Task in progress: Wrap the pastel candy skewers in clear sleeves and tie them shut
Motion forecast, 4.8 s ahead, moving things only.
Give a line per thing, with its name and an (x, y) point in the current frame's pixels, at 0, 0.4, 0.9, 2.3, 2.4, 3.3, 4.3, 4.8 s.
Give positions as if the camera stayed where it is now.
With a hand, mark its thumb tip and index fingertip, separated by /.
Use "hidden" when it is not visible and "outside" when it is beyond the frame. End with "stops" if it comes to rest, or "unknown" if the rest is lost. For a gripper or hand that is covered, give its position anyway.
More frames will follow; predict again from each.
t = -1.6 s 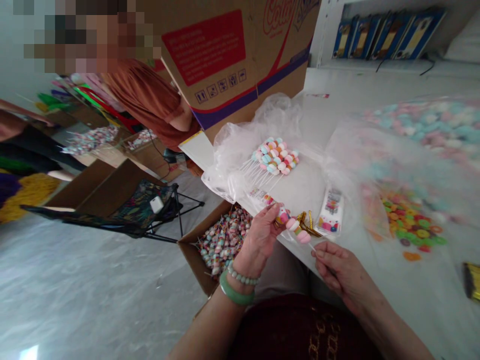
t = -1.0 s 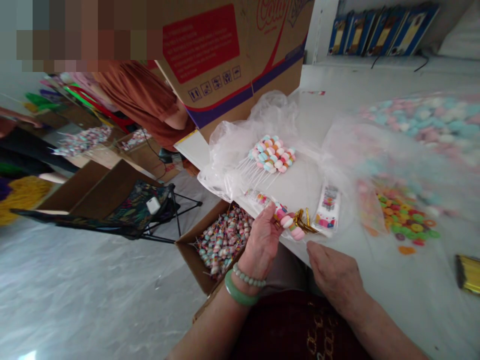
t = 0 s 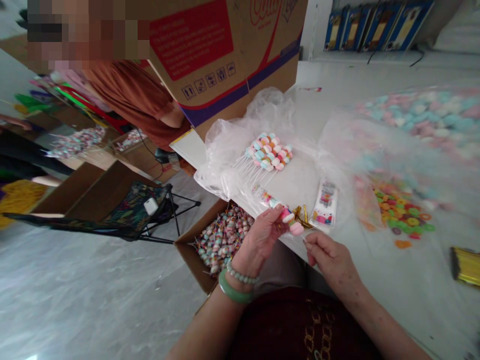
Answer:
left hand: (283, 206)/(286, 210) (272, 200)/(281, 202) (269, 199)/(275, 203) (280, 203)/(291, 208) (281, 204)/(292, 209) (286, 204)/(299, 212) (275, 198)/(289, 203) (282, 200)/(293, 205)
right hand: (307, 244)/(306, 255) (312, 243)/(310, 250) (306, 248)/(307, 259) (312, 245)/(297, 229) (314, 247)/(296, 229) (319, 247)/(298, 227) (307, 249)/(312, 254) (308, 247)/(314, 250)

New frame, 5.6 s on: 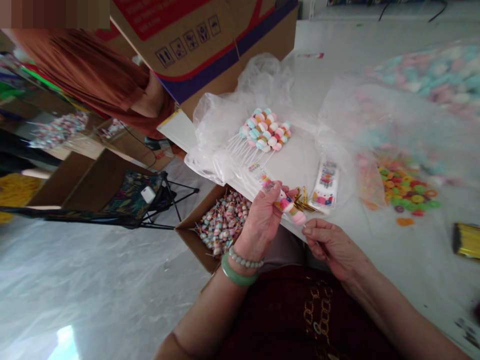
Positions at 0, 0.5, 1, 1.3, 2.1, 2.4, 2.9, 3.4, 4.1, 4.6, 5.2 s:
pastel candy skewer in clear printed sleeve: (287, 204) (290, 201) (292, 202) (290, 198) (294, 202) (291, 202) (296, 201) (294, 202) (298, 202) stops
left hand: (280, 184)/(280, 185) (282, 186)/(286, 188) (290, 189)/(299, 195) (270, 178)/(283, 180) (289, 189)/(294, 190) (286, 189)/(293, 190) (294, 191)/(302, 193) (291, 190)/(297, 196) (296, 193)/(301, 199) (303, 195)/(308, 205) (300, 194)/(306, 194)
right hand: (302, 230)/(309, 235) (309, 223)/(312, 232) (310, 222)/(311, 230) (310, 224)/(309, 231) (310, 221)/(310, 228) (308, 222)/(305, 226) (311, 221)/(307, 224) (313, 223)/(304, 223) (316, 221)/(312, 222) (312, 217)/(308, 219) (317, 218)/(307, 211)

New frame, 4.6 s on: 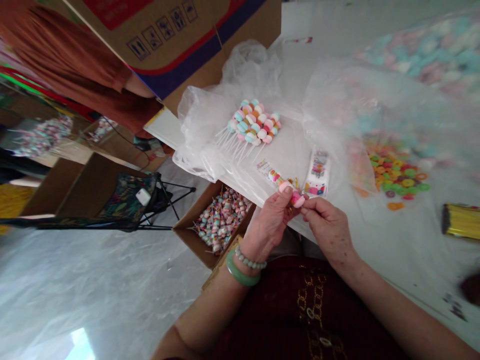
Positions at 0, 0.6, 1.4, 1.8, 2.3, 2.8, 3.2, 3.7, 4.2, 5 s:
pastel candy skewer in clear printed sleeve: (288, 191) (288, 193) (289, 193) (288, 195) (288, 194) (268, 173) (253, 153) (249, 138) (258, 132) (256, 136)
left hand: (291, 187)/(298, 197) (289, 186)/(296, 186) (278, 179)/(288, 180) (279, 180)/(284, 181) (280, 181)/(290, 186) (259, 158)/(271, 159) (246, 144)/(261, 148) (248, 132)/(257, 137) (251, 131)/(261, 130) (250, 134)/(264, 140)
right hand: (302, 208)/(299, 210) (307, 209)/(298, 202) (301, 206)/(303, 213) (300, 206)/(304, 217) (301, 208)/(301, 216) (282, 197)/(282, 204) (262, 172)/(264, 181) (261, 156)/(263, 164) (271, 151)/(271, 160) (269, 150)/(269, 158)

